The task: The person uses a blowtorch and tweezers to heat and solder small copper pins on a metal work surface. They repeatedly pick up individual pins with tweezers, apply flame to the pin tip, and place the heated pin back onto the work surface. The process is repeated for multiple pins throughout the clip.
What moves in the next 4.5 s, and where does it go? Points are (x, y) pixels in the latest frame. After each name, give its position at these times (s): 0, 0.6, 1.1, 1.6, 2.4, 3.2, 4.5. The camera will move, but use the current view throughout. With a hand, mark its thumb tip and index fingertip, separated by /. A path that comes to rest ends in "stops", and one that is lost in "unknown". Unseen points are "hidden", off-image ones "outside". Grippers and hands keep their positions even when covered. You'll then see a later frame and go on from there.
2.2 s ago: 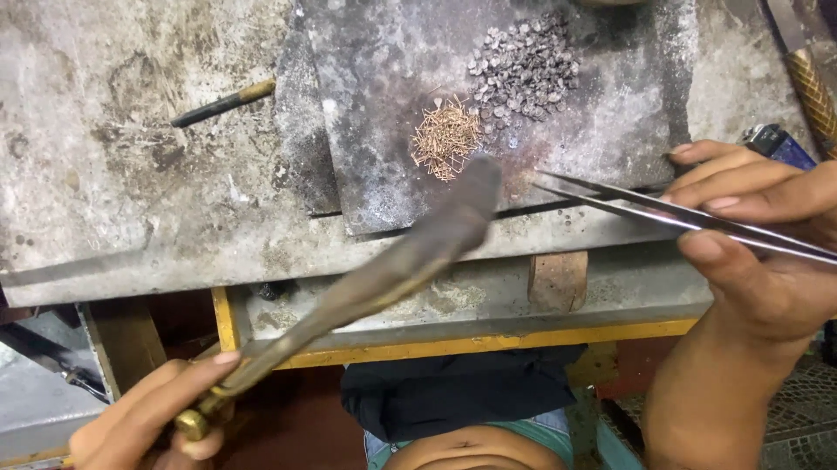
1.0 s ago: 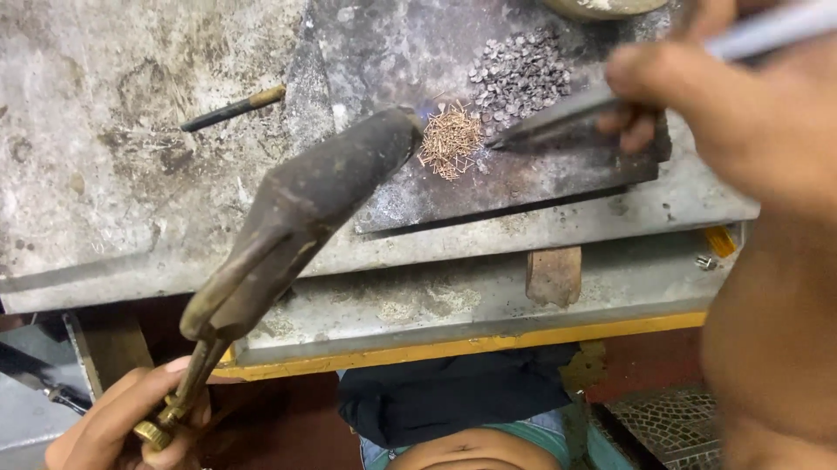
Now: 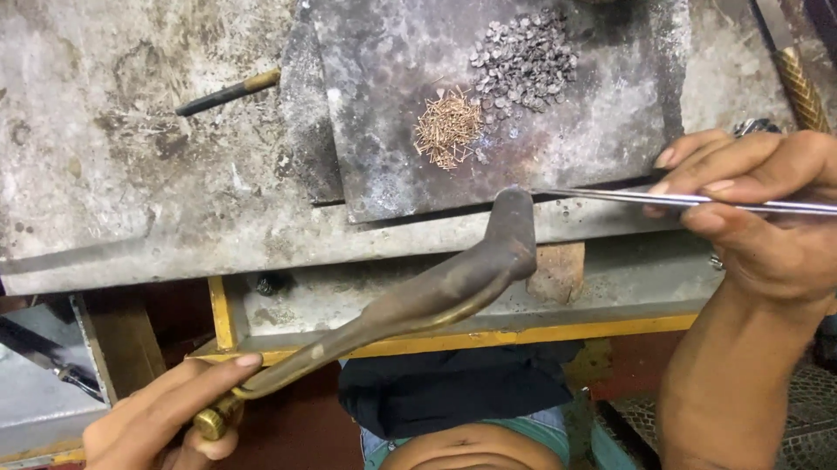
left hand: (213, 381)/(254, 355) (238, 379)/(270, 347) (244, 366)/(273, 339) (240, 359)/(275, 339) (247, 370)/(272, 342) (246, 357)/(275, 337) (197, 391)/(224, 342)
right hand: (691, 209)/(734, 195) (694, 220)/(717, 195) (700, 214)/(714, 198) (711, 217)/(705, 212) (710, 219)/(694, 212) (710, 217)/(693, 212) (712, 220)/(716, 210)

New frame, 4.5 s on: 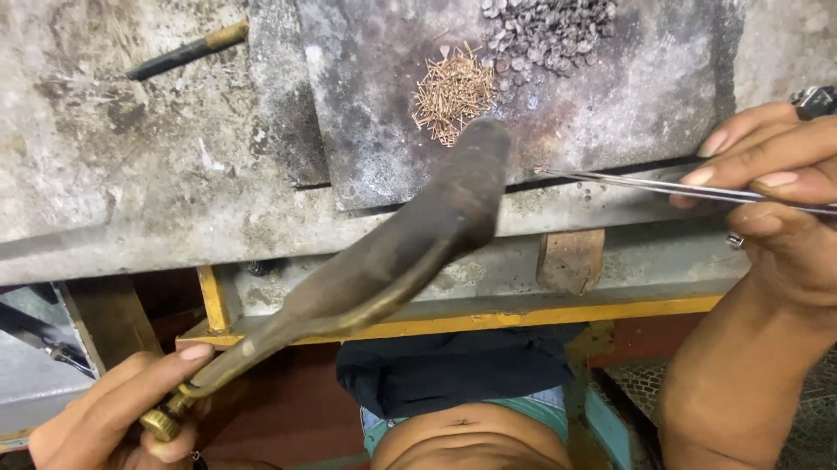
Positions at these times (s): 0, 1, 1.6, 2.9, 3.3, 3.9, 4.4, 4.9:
left hand: (178, 393)/(205, 341) (180, 402)/(170, 322) (164, 398)/(182, 331) (214, 390)/(258, 333) (222, 385)/(262, 332) (210, 387)/(244, 335) (154, 405)/(165, 327) (161, 398)/(169, 327)
right hand: (753, 208)/(759, 196) (703, 186)/(747, 182) (661, 190)/(707, 191) (732, 163)/(774, 182) (753, 159)/(790, 174) (748, 164)/(785, 175) (714, 95)/(748, 124) (660, 85)/(699, 116)

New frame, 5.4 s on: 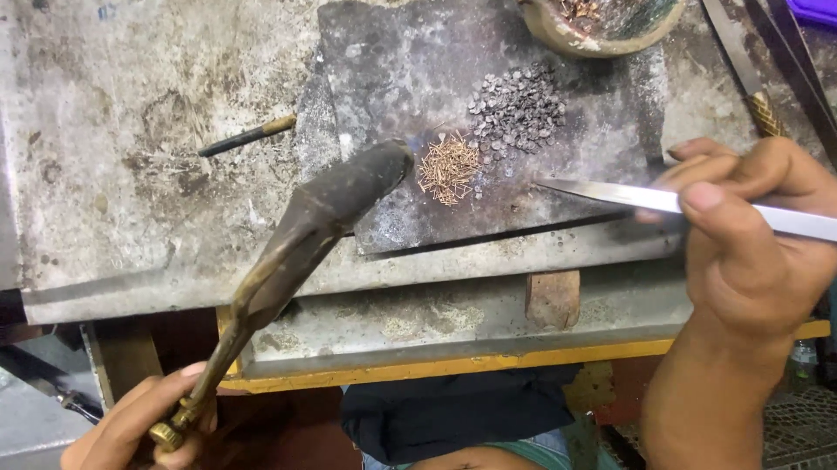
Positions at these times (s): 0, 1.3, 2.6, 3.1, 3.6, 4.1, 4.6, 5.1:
left hand: (189, 427)/(208, 358) (189, 442)/(206, 364) (270, 395)/(288, 355) (279, 404)/(292, 351) (261, 384)/(284, 358) (276, 389)/(288, 354) (277, 397)/(290, 353) (278, 386)/(290, 352)
right hand: (689, 185)/(714, 212) (691, 147)/(717, 180) (660, 255)/(694, 240) (670, 255)/(687, 239) (673, 253)/(686, 239) stops

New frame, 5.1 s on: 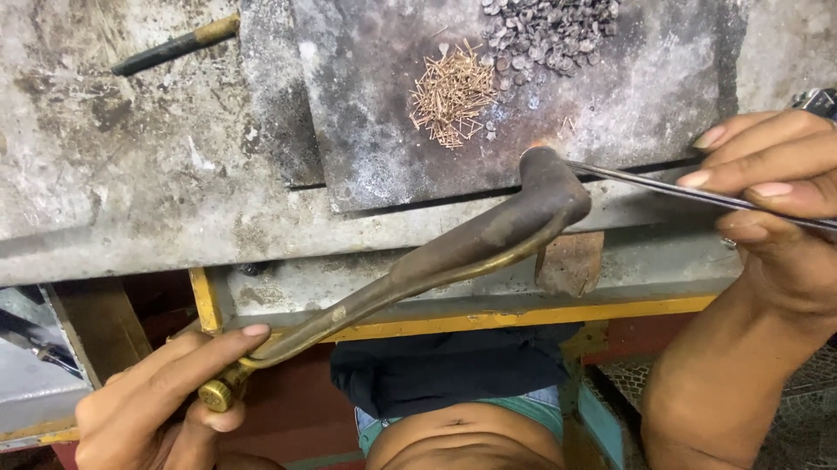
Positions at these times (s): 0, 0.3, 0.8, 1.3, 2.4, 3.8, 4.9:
left hand: (235, 378)/(254, 330) (234, 364)/(256, 330) (188, 372)/(228, 336) (185, 377)/(216, 338) (139, 421)/(154, 328) (200, 395)/(240, 349) (207, 394)/(247, 338)
right hand: (734, 217)/(749, 198) (736, 217)/(747, 198) (731, 217)/(753, 194) (725, 218)/(751, 195) outside (762, 154)/(785, 212) (734, 182)/(772, 202)

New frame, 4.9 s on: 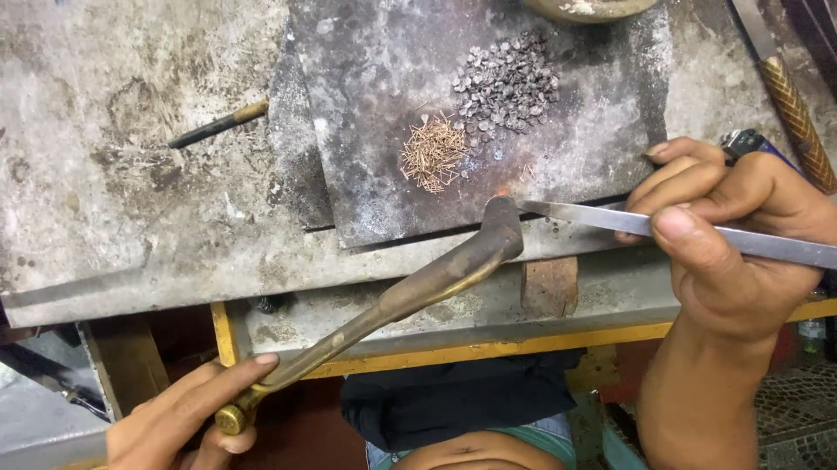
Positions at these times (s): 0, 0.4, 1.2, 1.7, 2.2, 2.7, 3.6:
left hand: (234, 407)/(268, 359) (224, 393)/(263, 358) (204, 415)/(231, 361) (199, 418)/(227, 363) (195, 429)/(222, 375) (204, 418)/(238, 378) (244, 394)/(268, 367)
right hand: (665, 208)/(698, 224) (667, 207)/(700, 222) (714, 182)/(743, 188) (710, 164)/(746, 176) (641, 74)/(648, 121) (675, 215)/(722, 206) (677, 236)/(692, 217)

